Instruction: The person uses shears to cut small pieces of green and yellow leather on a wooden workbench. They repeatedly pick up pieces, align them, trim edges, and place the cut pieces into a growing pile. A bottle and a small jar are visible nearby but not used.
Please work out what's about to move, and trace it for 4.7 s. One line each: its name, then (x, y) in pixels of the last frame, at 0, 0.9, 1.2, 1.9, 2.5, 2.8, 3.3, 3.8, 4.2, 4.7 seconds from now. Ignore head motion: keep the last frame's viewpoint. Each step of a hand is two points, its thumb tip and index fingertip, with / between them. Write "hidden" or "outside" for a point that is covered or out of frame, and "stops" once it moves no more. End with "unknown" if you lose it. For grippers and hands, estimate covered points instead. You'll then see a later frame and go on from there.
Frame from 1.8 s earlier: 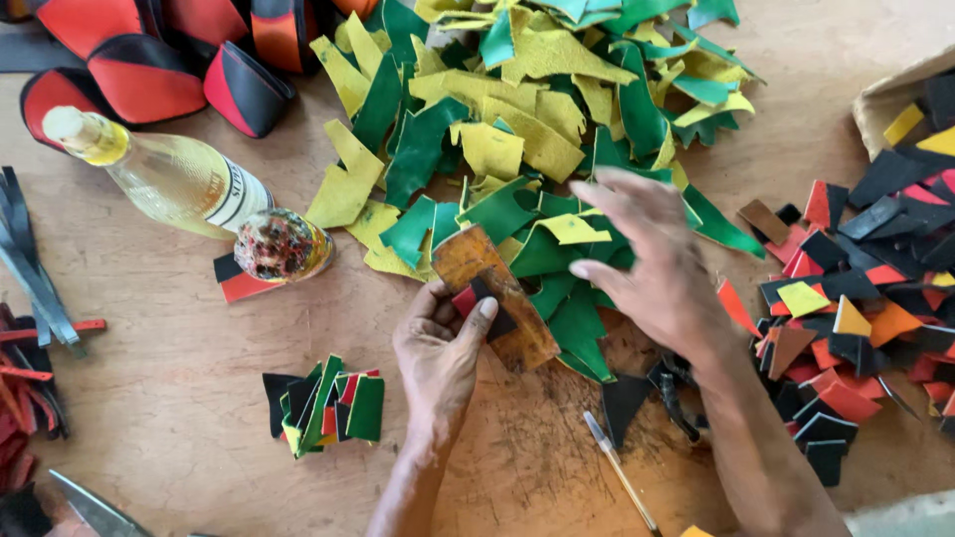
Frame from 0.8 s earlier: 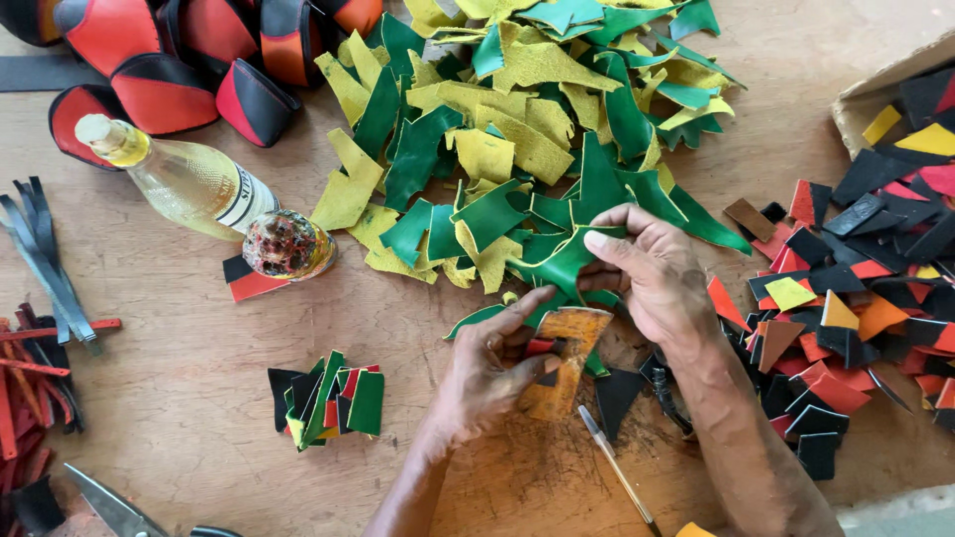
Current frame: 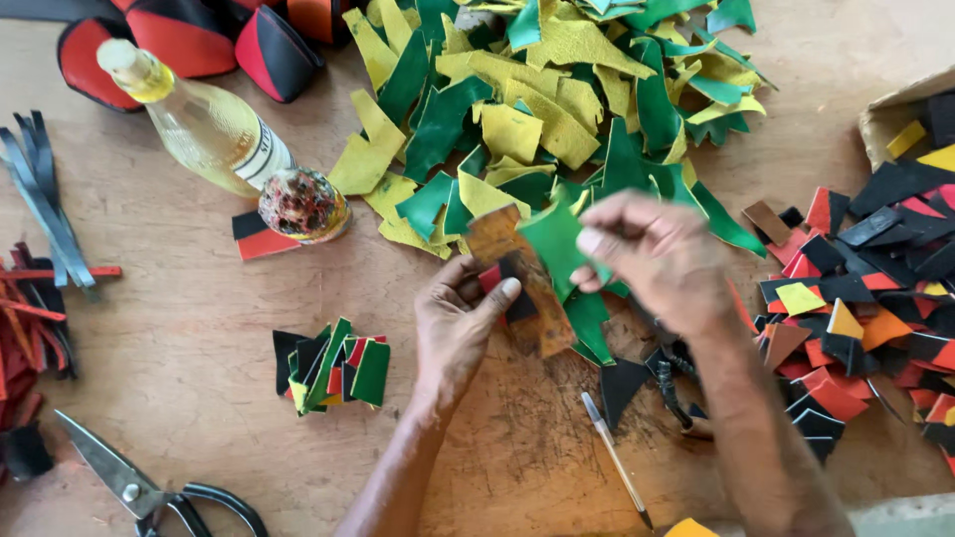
notched green leather piece with yellow back: (560, 243) (540, 274) (538, 277) (550, 285) (550, 282) (548, 281) (544, 283) (541, 284) (533, 271) (533, 272)
right hand: (585, 239)/(582, 228) (572, 260)/(555, 257) (617, 237)/(561, 238) (553, 288)/(553, 263) (553, 282)/(552, 261) (549, 282)/(548, 262) (545, 285)/(544, 264) (608, 229)/(572, 225) (630, 220)/(585, 223) (605, 239)/(569, 234)

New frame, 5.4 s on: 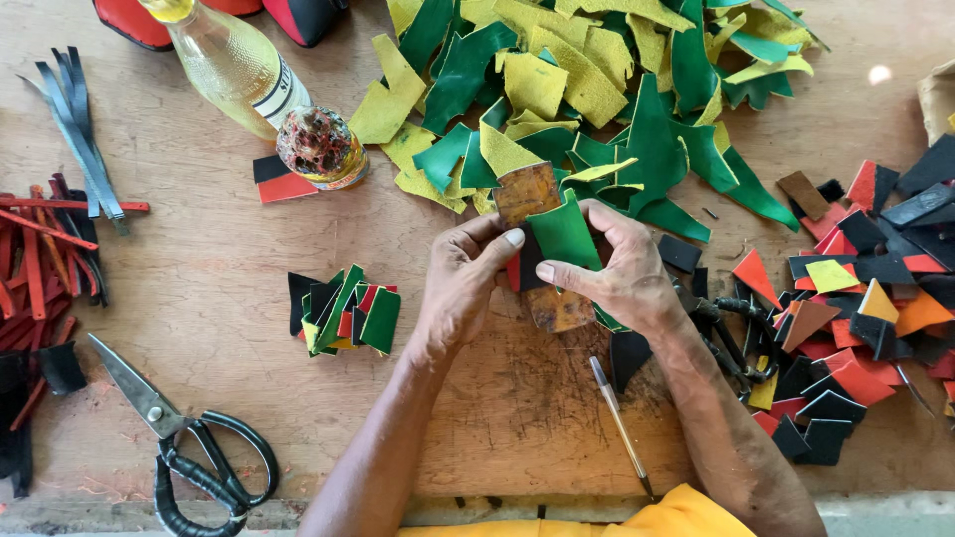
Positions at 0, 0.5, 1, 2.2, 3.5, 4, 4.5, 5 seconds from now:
brown rectangular template: (543, 246) (543, 244) (529, 261) hidden (532, 323) stops
notched green leather piece with yellow back: (564, 237) (565, 240) (579, 235) (609, 242) (577, 227) (571, 236) (581, 236) (590, 240)
dark-bladed shears with wrapped handles: (713, 318) (713, 318) hidden (718, 331) (621, 314) stops
left hand: (517, 234)/(530, 227) (518, 227)/(532, 223) (522, 253)/(516, 222) (607, 256)/(593, 222) (571, 258)/(581, 227) (583, 266)/(580, 208) (596, 263)/(595, 202) (603, 273)/(599, 210)
right hand: (537, 273)/(552, 234) (623, 211)/(574, 205) (590, 233)/(591, 213) (731, 385)/(732, 345) (586, 377)/(573, 335) (571, 378)/(579, 349) (577, 367)/(586, 354) (580, 365)/(590, 355)

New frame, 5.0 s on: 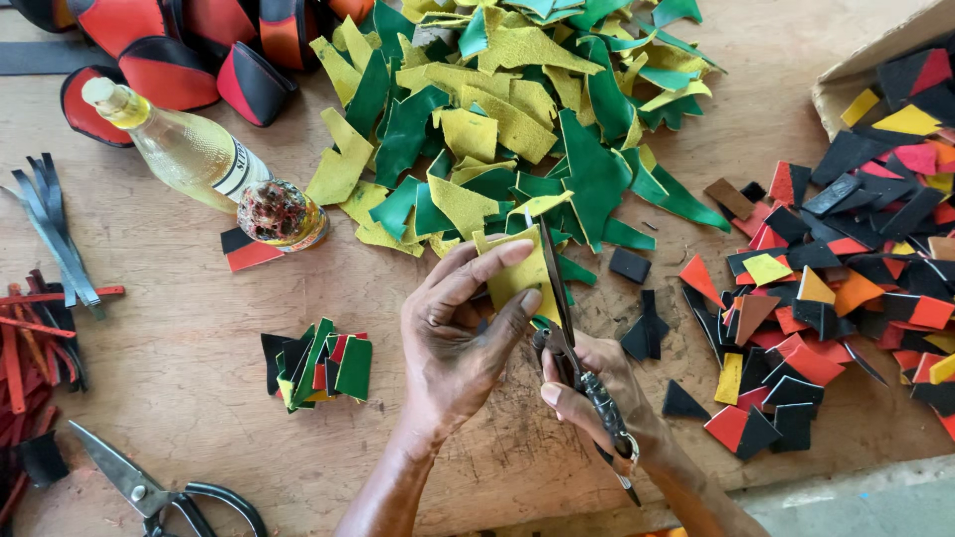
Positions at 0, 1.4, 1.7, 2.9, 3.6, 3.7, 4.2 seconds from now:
brown rectangular template: (494, 354) (494, 354) (494, 354) (494, 354) (506, 279) (503, 280) (495, 279)
notched green leather piece with yellow back: (521, 273) (551, 285) (530, 283) (541, 266) (534, 273) (531, 274) (514, 275)
dark-bladed shears with wrapped handles: (566, 337) (582, 344) (645, 290) (662, 276) stops
left hand: (537, 301)/(524, 246) (570, 302)/(566, 250) (528, 296)/(517, 252) (479, 309)/(459, 274) (491, 287)/(484, 253) (486, 289)/(482, 256) (483, 287)/(477, 268)
right hand: (541, 388)/(552, 378) (549, 370)/(568, 367) (626, 322)/(670, 322) (558, 278)/(554, 260) (528, 269)/(548, 271) (527, 268)/(542, 268) (516, 270)/(527, 274)

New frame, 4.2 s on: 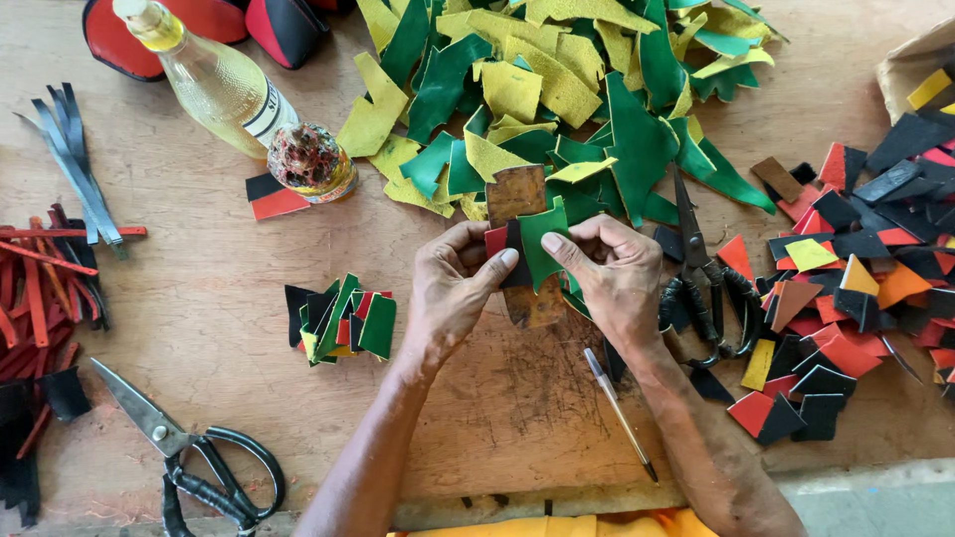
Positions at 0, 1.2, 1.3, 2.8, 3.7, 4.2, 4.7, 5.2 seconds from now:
brown rectangular template: (527, 246) (527, 251) (526, 252) (524, 254) (533, 256) (515, 282) (509, 264) (509, 264)
red and black leather patch: (507, 252) (505, 258) (504, 259) (500, 259) (509, 261) (490, 281) (462, 306) (355, 299)
notched green leather piece with yellow back: (546, 243) (544, 245) (542, 246) (542, 250) (549, 251) (575, 258) (479, 316) (435, 299)
left hand: (512, 254)/(506, 233) (513, 254)/(515, 237) (514, 254)/(515, 236) (511, 251)/(511, 230) (508, 263)/(510, 237) (492, 276)/(482, 262) (487, 318)/(484, 286) (379, 307)/(379, 278)
right hand: (550, 237)/(560, 243) (555, 242)/(561, 239) (553, 243)/(559, 241) (543, 263)/(553, 239) (547, 262)/(550, 227) (580, 266)/(563, 227) (481, 319)/(486, 270) (469, 283)/(450, 263)

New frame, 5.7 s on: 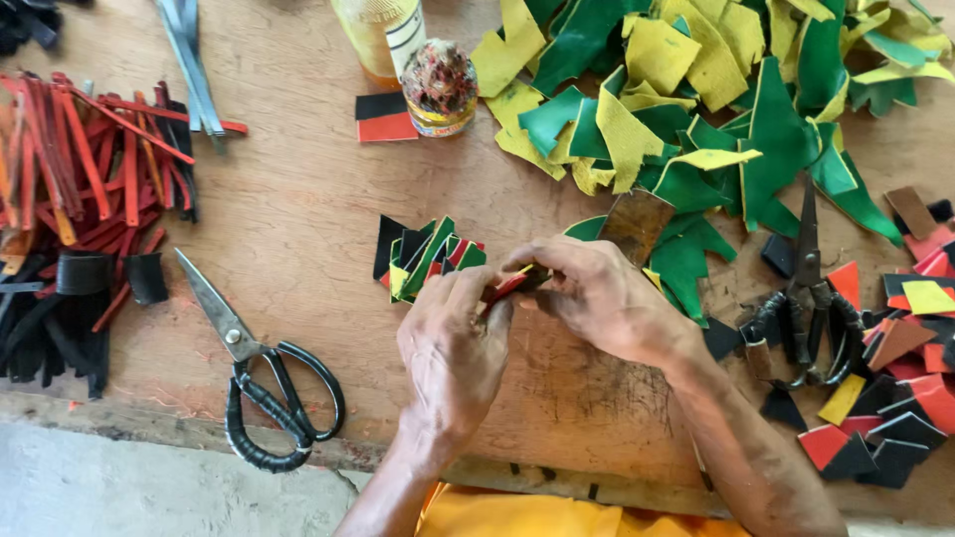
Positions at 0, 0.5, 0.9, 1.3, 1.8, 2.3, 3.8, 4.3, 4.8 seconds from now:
red and black leather patch: (507, 285) (487, 263) (472, 266) (451, 256) (472, 254) stops
notched green leather piece with yellow back: (534, 277) (509, 289) (495, 278) (478, 273) (483, 285) stops
dark-bladed shears with wrapped handles: (807, 270) (807, 270) (807, 270) (807, 270) (807, 270) (790, 283) (753, 187) (795, 186) (795, 186)
bunch of black leather scraps: hidden hidden hidden hidden hidden hidden (835, 321) (807, 333) outside
left hand: (507, 302)/(502, 279) (485, 280)/(487, 259) (482, 286)/(476, 246) (452, 298)/(467, 229) (622, 304)/(650, 253) (766, 399)/(799, 302) (709, 220)/(716, 173) (730, 350)/(768, 312) (793, 407)/(826, 386)
right hand: (527, 300)/(508, 262) (539, 289)/(522, 261) (499, 278)/(485, 234) (503, 311)/(486, 294) (665, 309)/(657, 277) (824, 340)/(869, 308) (815, 347)/(852, 291) (785, 348)/(824, 311) outside

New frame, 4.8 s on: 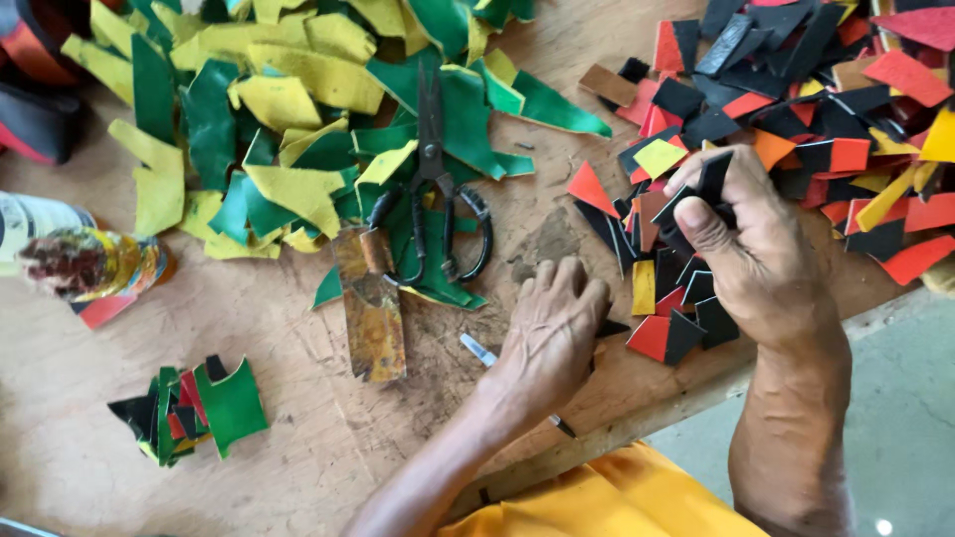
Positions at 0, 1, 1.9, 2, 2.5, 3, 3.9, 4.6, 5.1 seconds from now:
bunch of black leather scraps: (698, 194) (714, 177) (682, 192) (669, 193) (636, 205) (637, 199) (637, 196) (644, 193) (559, 303)
small yellow leather strip: (643, 288) (643, 288) (643, 288) (643, 288) (643, 288) (643, 288) (643, 288) (610, 293) hidden
orange-red leather triangle: (589, 188) (584, 210) hidden hidden hidden hidden hidden hidden hidden
left hand: (586, 341)/(596, 309) (589, 230)/(602, 209) (615, 232)/(609, 222) (603, 214)/(605, 201) (558, 240)/(564, 225) (599, 269)/(561, 231) (611, 279)/(585, 221) (593, 303)/(585, 302) (539, 305)/(529, 253)
right hand: (676, 205)/(679, 198) (725, 183)/(734, 167) (691, 198)/(696, 183) (687, 203)/(689, 189) (635, 202)/(642, 191) (643, 192)/(652, 178) (645, 192)/(653, 181) (652, 192)/(658, 182) (555, 310)/(552, 248)

